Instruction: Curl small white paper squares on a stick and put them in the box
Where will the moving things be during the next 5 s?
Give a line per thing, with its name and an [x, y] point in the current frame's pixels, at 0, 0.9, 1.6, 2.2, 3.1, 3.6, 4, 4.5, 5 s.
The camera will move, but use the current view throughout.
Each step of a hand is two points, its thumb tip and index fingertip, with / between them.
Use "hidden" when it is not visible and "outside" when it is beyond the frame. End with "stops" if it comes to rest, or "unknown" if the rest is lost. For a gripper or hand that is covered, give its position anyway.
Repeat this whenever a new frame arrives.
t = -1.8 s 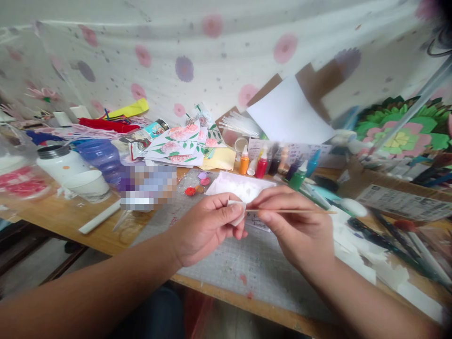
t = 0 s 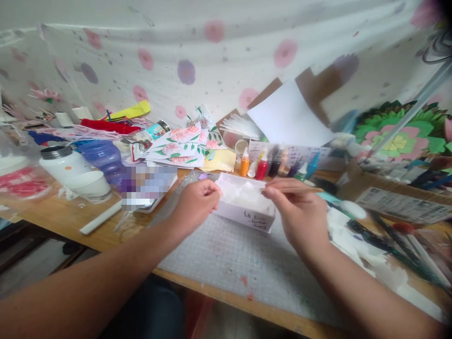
thin wooden stick: [293, 190] [285, 209] [286, 213] stops
left hand: [220, 196]/[220, 201] [247, 212]/[241, 224] [248, 214]/[243, 222] stops
right hand: [265, 189]/[266, 192] [262, 215]/[263, 212] [256, 217]/[258, 216] [257, 219]/[258, 218] [257, 220]/[257, 220] stops

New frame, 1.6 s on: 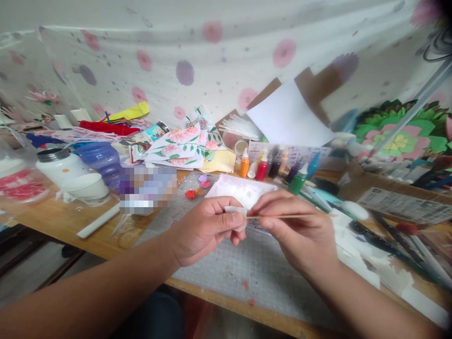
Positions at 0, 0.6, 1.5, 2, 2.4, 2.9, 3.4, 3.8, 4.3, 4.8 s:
small white paper square: [237, 216] [237, 216] [235, 217] [237, 216] [237, 217] [237, 217] [236, 217] [237, 217] [240, 222] [245, 221]
left hand: [249, 218]/[244, 226] [249, 218]/[243, 227] [247, 219]/[241, 226] [249, 218]/[243, 227] [248, 219]/[244, 227] [248, 220]/[244, 227] [250, 220]/[242, 227] [249, 219]/[241, 226] [251, 227]/[245, 233] [240, 203]/[235, 224]

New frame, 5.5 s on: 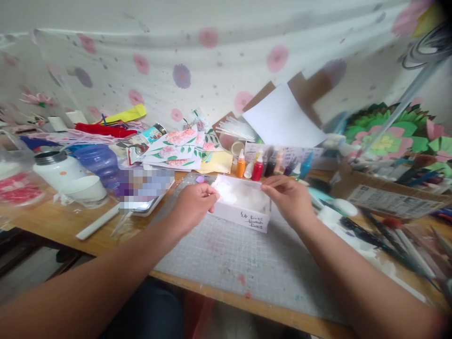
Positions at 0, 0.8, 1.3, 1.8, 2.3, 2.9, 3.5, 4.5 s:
thin wooden stick: [286, 186] [387, 268] [353, 230] [260, 196] [259, 206] [258, 208] [254, 218] [261, 224]
small white paper square: hidden [329, 246] [300, 226] [231, 210] [229, 220] [229, 224] [219, 223] [228, 225]
left hand: [219, 196]/[218, 201] [221, 203]/[221, 202] [235, 220]/[233, 221] [237, 213]/[233, 208] [234, 218]/[231, 216] [231, 220]/[230, 215] [213, 224]/[221, 221] [230, 224]/[236, 225]
right hand: [262, 185]/[264, 191] [346, 259]/[347, 265] [320, 224]/[320, 233] [239, 205]/[239, 209] [241, 214]/[242, 217] [238, 216]/[238, 221] [236, 221]/[235, 230] [236, 224]/[232, 229]

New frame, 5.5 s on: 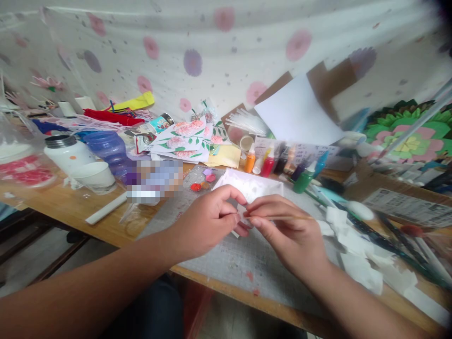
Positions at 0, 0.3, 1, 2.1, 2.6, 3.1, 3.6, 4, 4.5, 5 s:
thin wooden stick: [279, 218] [279, 217] [279, 218] [284, 205] [297, 183] [294, 205] [293, 212] stops
small white paper square: [240, 216] [240, 216] [241, 216] [243, 211] [244, 205] [240, 209] [241, 215] stops
small white paper square: hidden hidden hidden [249, 208] [267, 194] hidden hidden hidden hidden hidden
left hand: [242, 215]/[244, 209] [242, 217]/[243, 210] [243, 218]/[243, 213] [246, 209]/[243, 205] [242, 216]/[245, 209] [244, 206]/[237, 210] [250, 216]/[244, 214] [251, 216]/[243, 215] [251, 216]/[244, 221] [253, 213]/[245, 217]
right hand: [252, 218]/[247, 222] [253, 216]/[248, 223] [252, 216]/[247, 222] [257, 204]/[255, 214] [273, 185]/[273, 192] [270, 210]/[270, 208] [268, 221]/[269, 216] [265, 219]/[266, 216] stops

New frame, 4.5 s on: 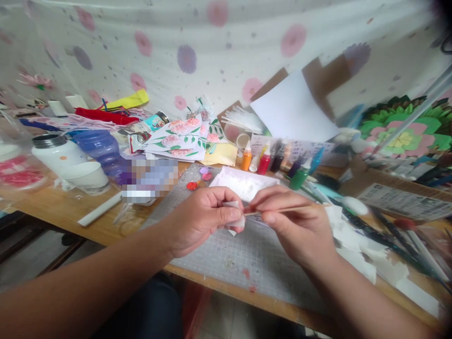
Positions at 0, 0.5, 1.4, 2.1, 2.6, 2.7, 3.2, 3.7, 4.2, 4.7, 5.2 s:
thin wooden stick: [284, 210] [283, 210] [287, 213] [286, 217] stops
left hand: [246, 214]/[238, 219] [247, 211]/[240, 215] [248, 221]/[243, 215] [246, 222]/[241, 215] [245, 210]/[238, 210] stops
right hand: [259, 218]/[260, 214] [259, 216]/[257, 212] [261, 221]/[260, 216] [256, 226]/[255, 224] [255, 224]/[252, 222] [256, 224]/[253, 222] [255, 224]/[251, 222] stops

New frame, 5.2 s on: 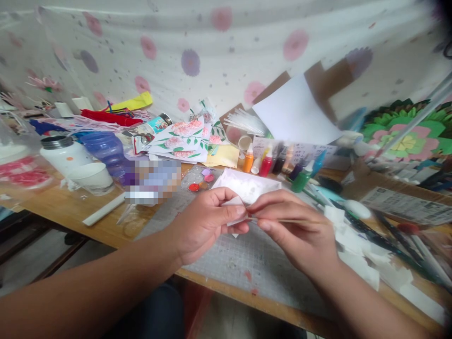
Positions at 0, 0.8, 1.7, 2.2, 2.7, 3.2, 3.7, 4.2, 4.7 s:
thin wooden stick: [290, 220] [289, 216] [287, 203] [293, 188] [294, 185] [281, 202] [280, 206] [276, 212] [276, 203]
small white paper square: [236, 209] [239, 210] [252, 199] [259, 189] hidden hidden hidden hidden hidden
small white paper square: [235, 235] [235, 235] [235, 235] [235, 235] [239, 230] [236, 232] [236, 208] [230, 209] [241, 208]
left hand: [251, 208]/[240, 212] [254, 210]/[239, 209] [245, 205]/[246, 212] [222, 185]/[221, 191] [236, 232]/[235, 231] [234, 229]/[233, 235] [233, 207]/[230, 215] [238, 209]/[233, 217] [242, 209]/[239, 218]
right hand: [258, 221]/[252, 224] [258, 217]/[256, 221] [258, 203]/[255, 205] [268, 185]/[269, 193] [274, 185]/[274, 191] [259, 199]/[257, 202] [258, 205]/[254, 211] [251, 213]/[248, 214] [256, 212]/[256, 215]

